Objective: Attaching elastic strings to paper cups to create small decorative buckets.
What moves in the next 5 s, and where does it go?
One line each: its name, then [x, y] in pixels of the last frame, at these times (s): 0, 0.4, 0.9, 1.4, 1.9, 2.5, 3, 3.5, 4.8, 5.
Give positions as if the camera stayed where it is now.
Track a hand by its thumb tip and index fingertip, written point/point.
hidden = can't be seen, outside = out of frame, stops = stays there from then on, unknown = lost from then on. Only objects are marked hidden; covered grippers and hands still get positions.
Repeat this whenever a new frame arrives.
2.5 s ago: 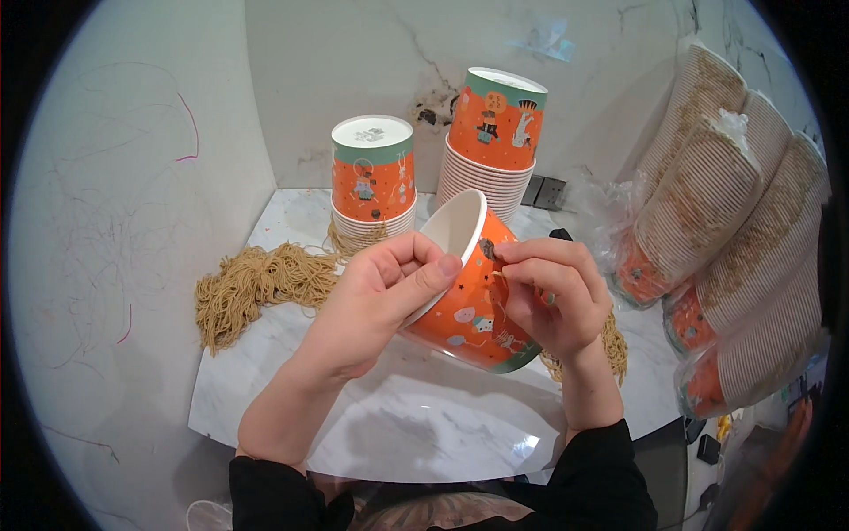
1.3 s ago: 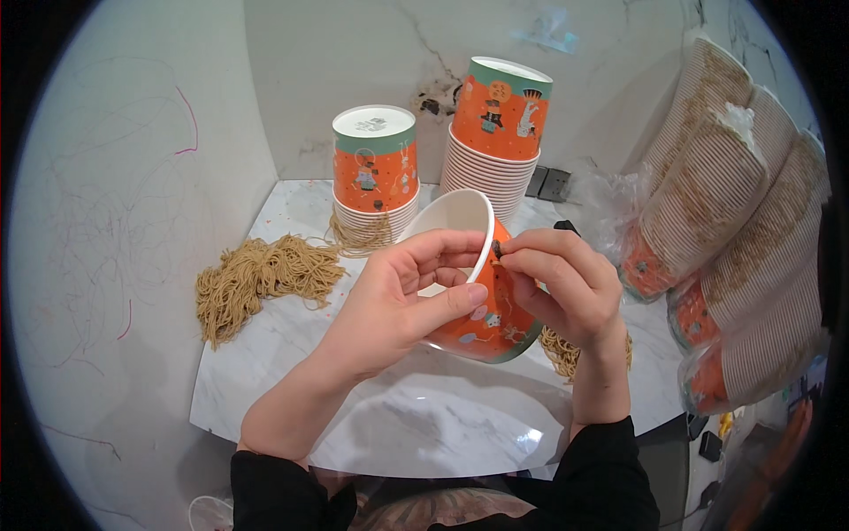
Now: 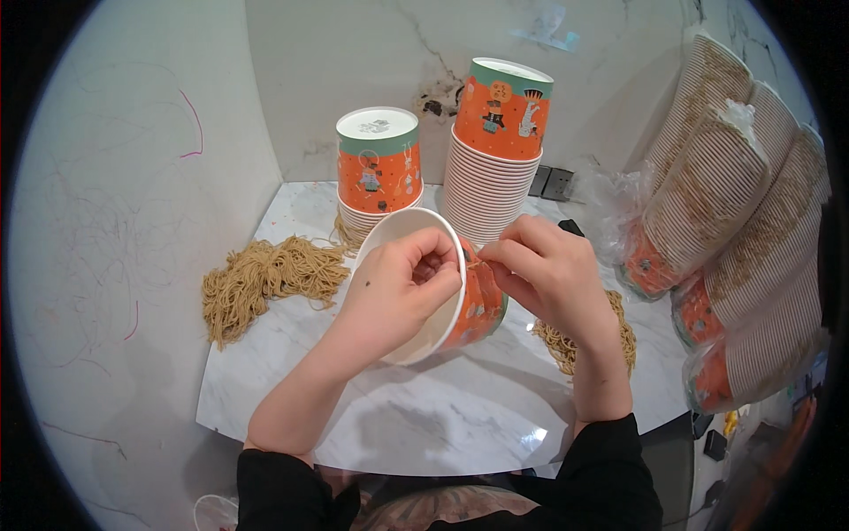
orange Halloween paper cup: [444, 295] [465, 329] [482, 350] [475, 363] [465, 365] stops
tan elastic string: [476, 262] [472, 268] [469, 274] [456, 284] [428, 362] [422, 377] [424, 373] [424, 368] [417, 359] [417, 358]
left hand: [456, 272]/[453, 276] [451, 269]/[441, 262] [462, 276]/[462, 269] [442, 297]/[442, 263] [421, 284]/[425, 240] [413, 287]/[411, 277] [437, 292]/[434, 280] [430, 289]/[431, 276] [431, 277]/[429, 277] [431, 279]/[430, 280]
right hand: [497, 273]/[495, 255] [489, 266]/[480, 252] [480, 285]/[478, 273] [472, 294]/[474, 284] [461, 300]/[462, 290] [461, 283]/[464, 276] [455, 289]/[455, 278] [449, 290]/[452, 277] stops

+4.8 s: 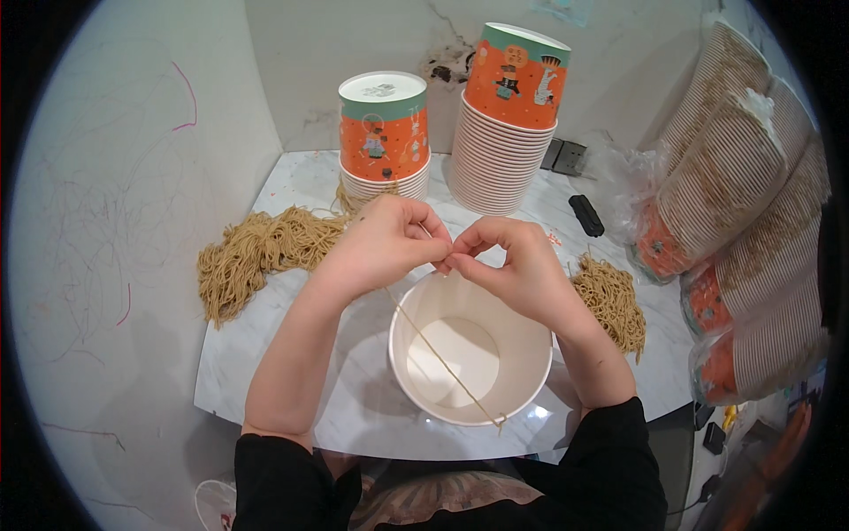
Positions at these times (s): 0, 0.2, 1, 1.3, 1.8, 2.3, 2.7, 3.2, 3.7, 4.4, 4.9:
orange Halloween paper cup: [470, 348] [471, 346] [471, 347] [472, 336] [466, 339] [484, 319] [482, 328] [481, 328] [483, 327] [478, 328] [480, 333]
left hand: [441, 250]/[438, 249] [441, 252]/[439, 252] [439, 258]/[438, 256] [455, 239]/[454, 231] [450, 243]/[450, 238] [471, 213]/[472, 205] [477, 219]/[472, 210] [478, 221]/[473, 214] [474, 218]/[468, 210] [464, 232]/[465, 227] [474, 220]/[466, 226]
right hand: [455, 263]/[462, 258] [458, 260]/[462, 255] [457, 271]/[461, 258] [475, 249]/[478, 237] [466, 257]/[467, 246] [490, 216]/[491, 209] [496, 223]/[496, 213] [493, 226]/[496, 224] [494, 224]/[494, 220] [489, 224]/[484, 226] [473, 244]/[481, 237]

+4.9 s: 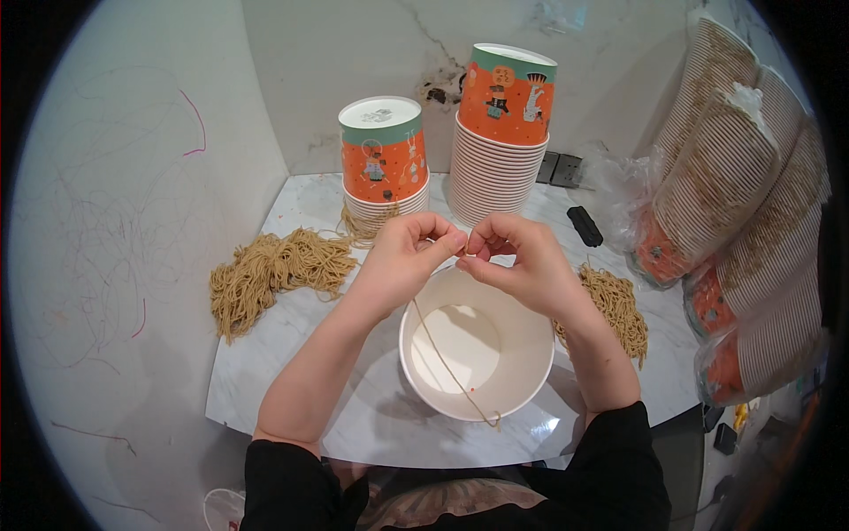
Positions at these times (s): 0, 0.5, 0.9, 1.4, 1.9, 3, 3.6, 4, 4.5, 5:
orange Halloween paper cup: [476, 344] [473, 341] [473, 351] [471, 357] [471, 359] [456, 366] [456, 367] [456, 367] [455, 363] [448, 365]
tan elastic string: [434, 345] [431, 346] [437, 351] [427, 353] [427, 352] [429, 345] [431, 346] [430, 346] [423, 332] [416, 340]
left hand: [467, 236]/[461, 243] [455, 237]/[449, 245] [454, 245]/[447, 247] [462, 273]/[462, 272] [448, 279]/[452, 277] [442, 246]/[442, 229] [446, 243]/[444, 225] [442, 241]/[440, 226] [411, 225]/[406, 212] [404, 235]/[402, 224]
right hand: [466, 260]/[474, 252] [478, 272]/[486, 265] [477, 281]/[484, 276] [479, 278]/[487, 277] [478, 281]/[484, 279] [452, 254]/[454, 261] [450, 263]/[451, 265] [452, 266]/[453, 269] [455, 277]/[450, 282] [453, 279]/[445, 284]

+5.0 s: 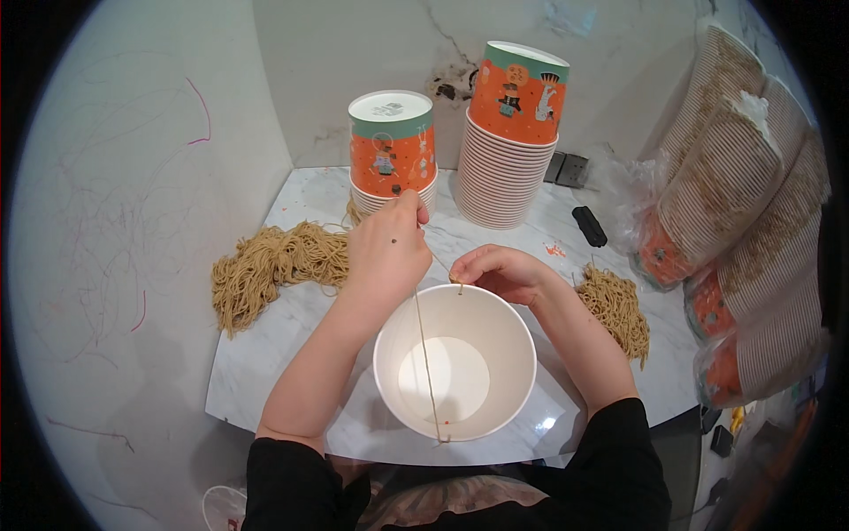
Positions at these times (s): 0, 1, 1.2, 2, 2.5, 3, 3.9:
orange Halloween paper cup: [455, 362] [453, 377] [447, 361] [467, 229] [376, 79] [374, 97] [387, 140]
tan elastic string: [423, 337] [417, 372] [417, 372] [367, 148] [356, 160] [349, 168] hidden
left hand: [414, 230]/[413, 219] [389, 239]/[403, 229] [407, 382]/[441, 330] [347, 157]/[398, 143] [293, 134]/[308, 143] [302, 141]/[313, 137] [309, 150]/[320, 151]
right hand: [462, 276]/[454, 281] [552, 380]/[519, 370] [528, 374]/[510, 364] [537, 306]/[549, 171] [400, 153]/[470, 24] [363, 108]/[432, 45] [385, 150]/[422, 100]

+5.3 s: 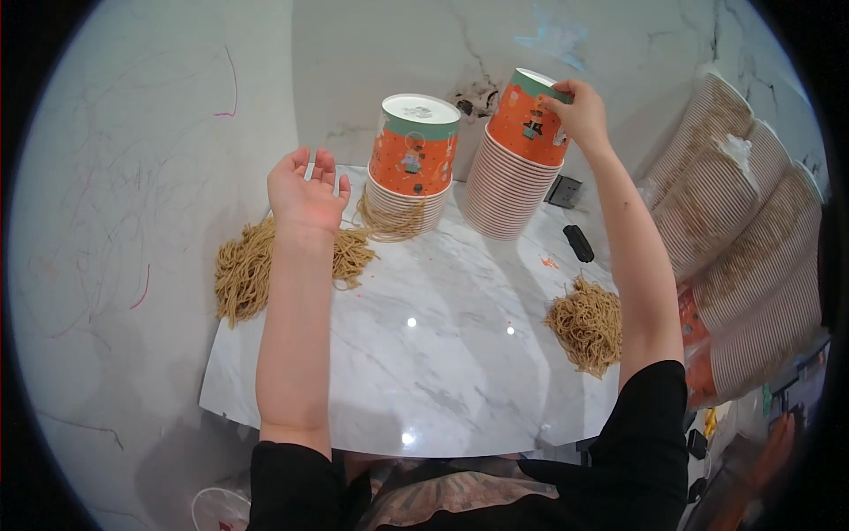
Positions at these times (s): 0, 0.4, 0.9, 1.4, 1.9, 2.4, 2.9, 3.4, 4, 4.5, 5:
orange Halloween paper cup: [531, 118] [535, 109] [488, 79] [528, 233] [479, 236] [457, 276] [462, 269] [463, 271] [464, 277] stops
tan elastic string: hidden hidden hidden hidden hidden [589, 306] [494, 330] [516, 305] [478, 343] [470, 340] [471, 337]
left hand: [303, 149]/[307, 150] [298, 152]/[304, 151] [361, 99]/[407, 105] [498, 255]/[511, 207] [479, 287]/[477, 269] [454, 328]/[442, 291] [478, 347]/[464, 297] [465, 340]/[463, 337] [463, 351]/[453, 349] [462, 347]/[456, 345] [460, 343]/[459, 339]
right hand: [546, 100]/[555, 89] [550, 84]/[561, 77] [590, 147]/[599, 130] [581, 320]/[590, 304] [539, 309]/[539, 299] [572, 288]/[572, 284] [518, 326]/[511, 322] [576, 272]/[570, 267] [484, 354]/[474, 336] [489, 340]/[484, 331] [489, 339]/[485, 332]

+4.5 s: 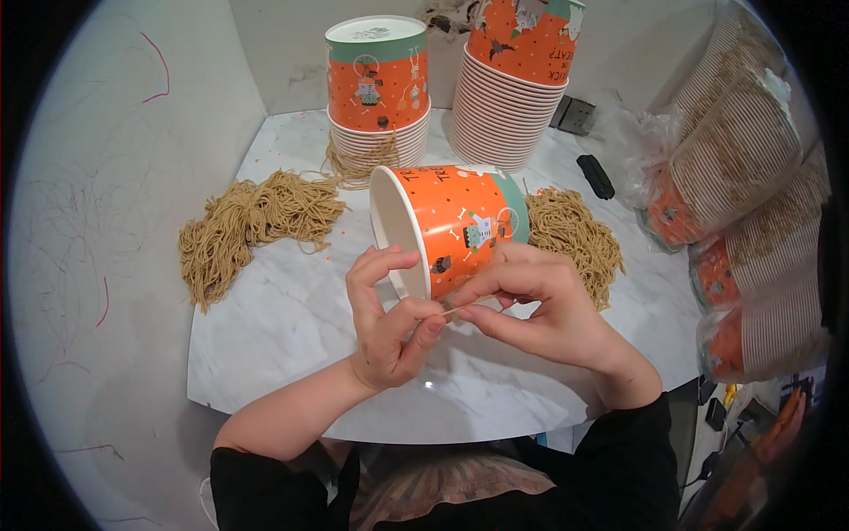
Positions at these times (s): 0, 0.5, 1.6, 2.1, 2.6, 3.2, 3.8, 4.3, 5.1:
orange Halloween paper cup: [448, 227] [450, 230] [445, 220] [416, 219] [403, 227] [395, 235] [407, 239] [491, 370] [467, 392]
tan elastic string: [451, 312] [453, 308] [474, 309] [471, 305] [453, 279] [471, 309] [425, 294] [462, 301] [443, 309]
left hand: [442, 320]/[437, 316] [441, 314]/[440, 309] [433, 293]/[417, 242] [439, 300]/[430, 259] [426, 291]/[428, 258] [422, 289]/[423, 280] [403, 298]/[402, 288] [439, 324]/[438, 303] [414, 267]/[454, 272]
right hand: [473, 315]/[466, 304] [473, 312]/[467, 305] [477, 283]/[479, 272] [470, 282]/[476, 270] [470, 286]/[465, 273] [469, 286]/[462, 271] [451, 318]/[447, 298] [494, 315]/[493, 298] [467, 313]/[469, 307]

